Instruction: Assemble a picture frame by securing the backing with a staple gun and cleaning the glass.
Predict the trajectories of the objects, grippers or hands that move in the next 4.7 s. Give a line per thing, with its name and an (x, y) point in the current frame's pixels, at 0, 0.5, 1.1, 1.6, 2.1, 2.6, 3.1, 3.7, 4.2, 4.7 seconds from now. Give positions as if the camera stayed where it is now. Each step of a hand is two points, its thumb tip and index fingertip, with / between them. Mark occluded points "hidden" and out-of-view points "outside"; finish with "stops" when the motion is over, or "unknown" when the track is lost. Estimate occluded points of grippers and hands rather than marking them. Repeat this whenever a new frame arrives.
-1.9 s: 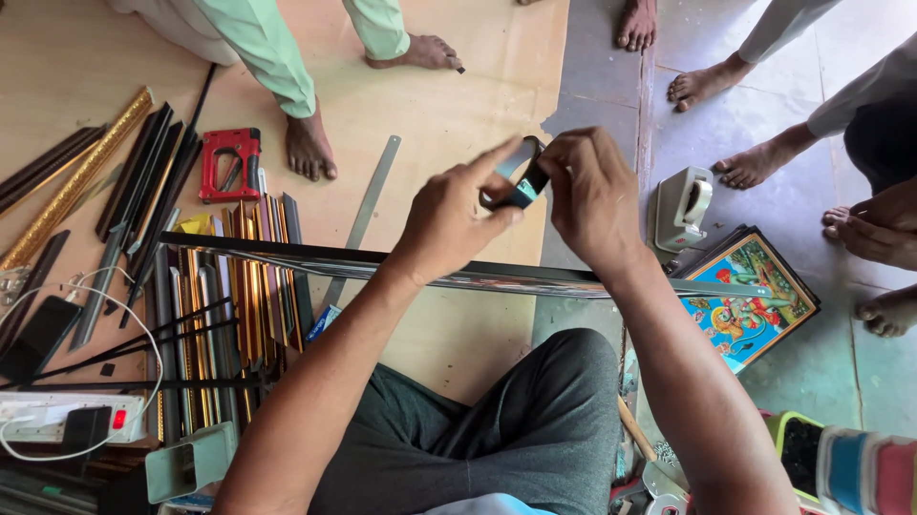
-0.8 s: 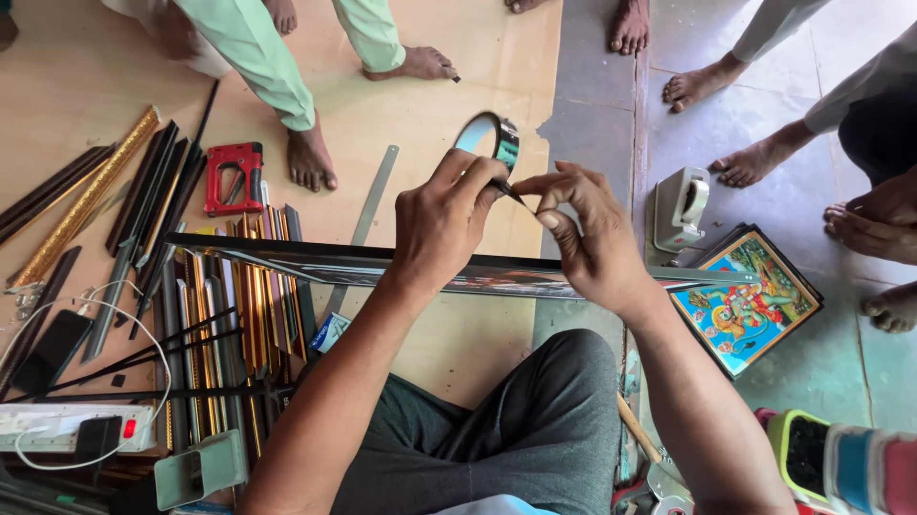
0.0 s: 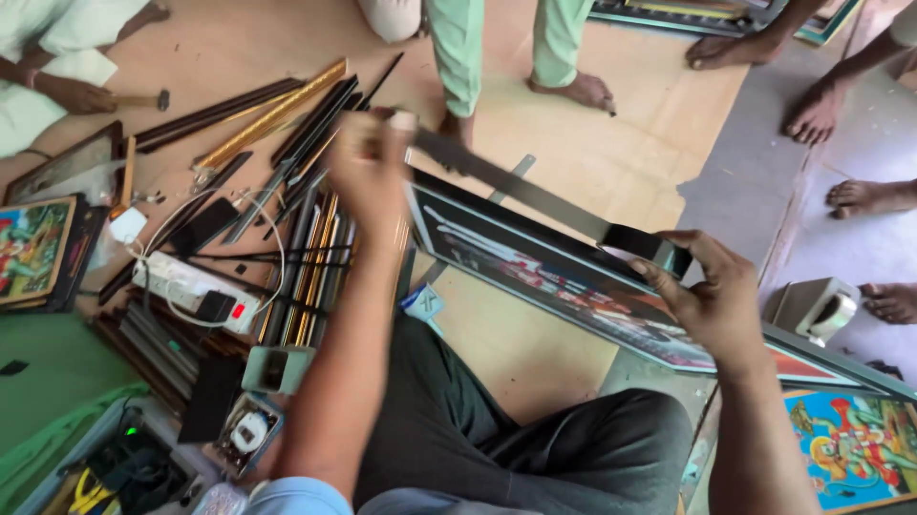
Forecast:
roll of black tape: (645, 252) (605, 256) (603, 265) hidden hidden hidden hidden outside outside outside
large black-framed picture: (609, 293) (580, 290) (595, 300) (611, 316) (615, 314) (616, 313) (624, 314) (604, 299) (615, 312) (610, 315)
left hand: (403, 116)/(388, 138) (354, 147)/(348, 159) (383, 157)/(371, 168) (405, 175)/(394, 185) (405, 174)/(420, 182) (411, 195)/(412, 198) (496, 232)/(479, 184) (580, 246)/(578, 218) (567, 266)/(554, 226) (550, 266)/(548, 234)
right hand: (644, 260)/(664, 238) (598, 276)/(612, 233) (593, 252)/(589, 226) (581, 260)/(585, 253) (592, 263)/(601, 259) (586, 256)/(593, 251) (607, 253)/(611, 246) outside outside outside

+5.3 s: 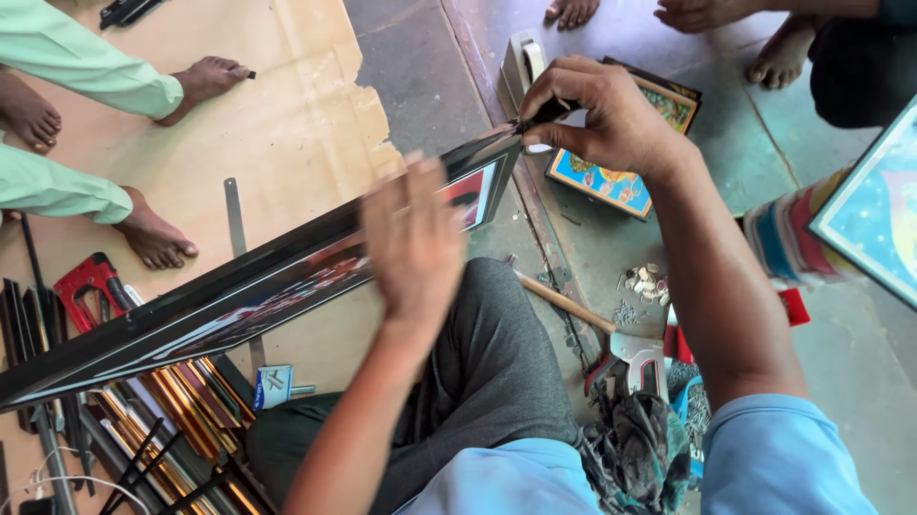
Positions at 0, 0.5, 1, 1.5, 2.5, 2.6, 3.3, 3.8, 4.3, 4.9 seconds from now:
roll of black tape: (555, 112) (549, 103) (523, 106) (535, 96) (555, 80) (557, 88) (524, 105) (547, 88) stops
large black-framed picture: (272, 286) (265, 273) (253, 281) (285, 257) (289, 259) (291, 261) (253, 284) (241, 283) stops
left hand: (450, 205)/(428, 161) (519, 159)/(520, 108) (337, 247)/(280, 206) outside outside outside outside outside outside outside
right hand: (526, 145)/(529, 124) (527, 142)/(512, 68) (510, 127)/(503, 119) (535, 110)/(527, 100) (548, 96)/(550, 89) (546, 98)/(547, 91) (495, 122)/(490, 106) (418, 164)/(411, 145) (320, 207)/(330, 192) (167, 288)/(165, 276)

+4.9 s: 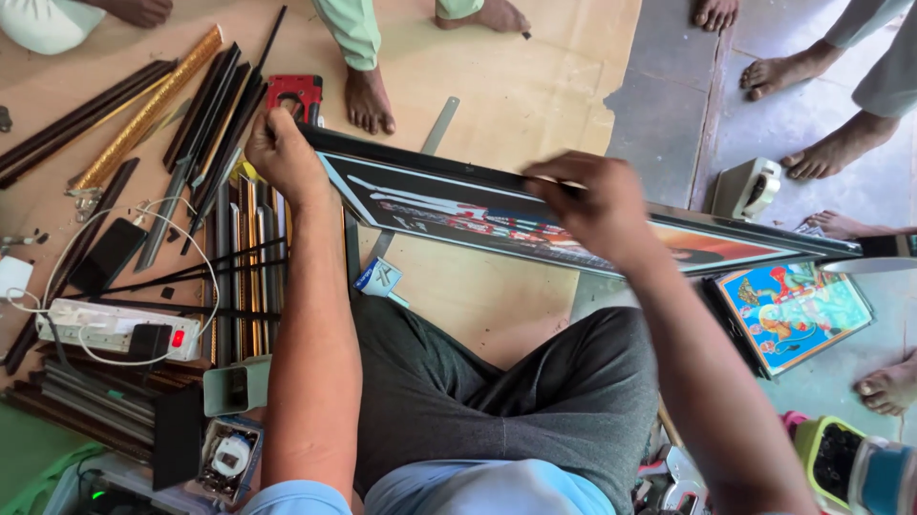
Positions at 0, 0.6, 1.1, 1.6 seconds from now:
large black-framed picture: (537, 217) (544, 220) (546, 230) (527, 233)
left hand: (278, 110)/(298, 107) (280, 113)/(299, 126) (270, 112)/(300, 123) (275, 152)/(312, 143)
right hand: (532, 182)/(529, 173) (451, 168)/(457, 166) (416, 164)/(433, 166) (338, 147)/(333, 135)

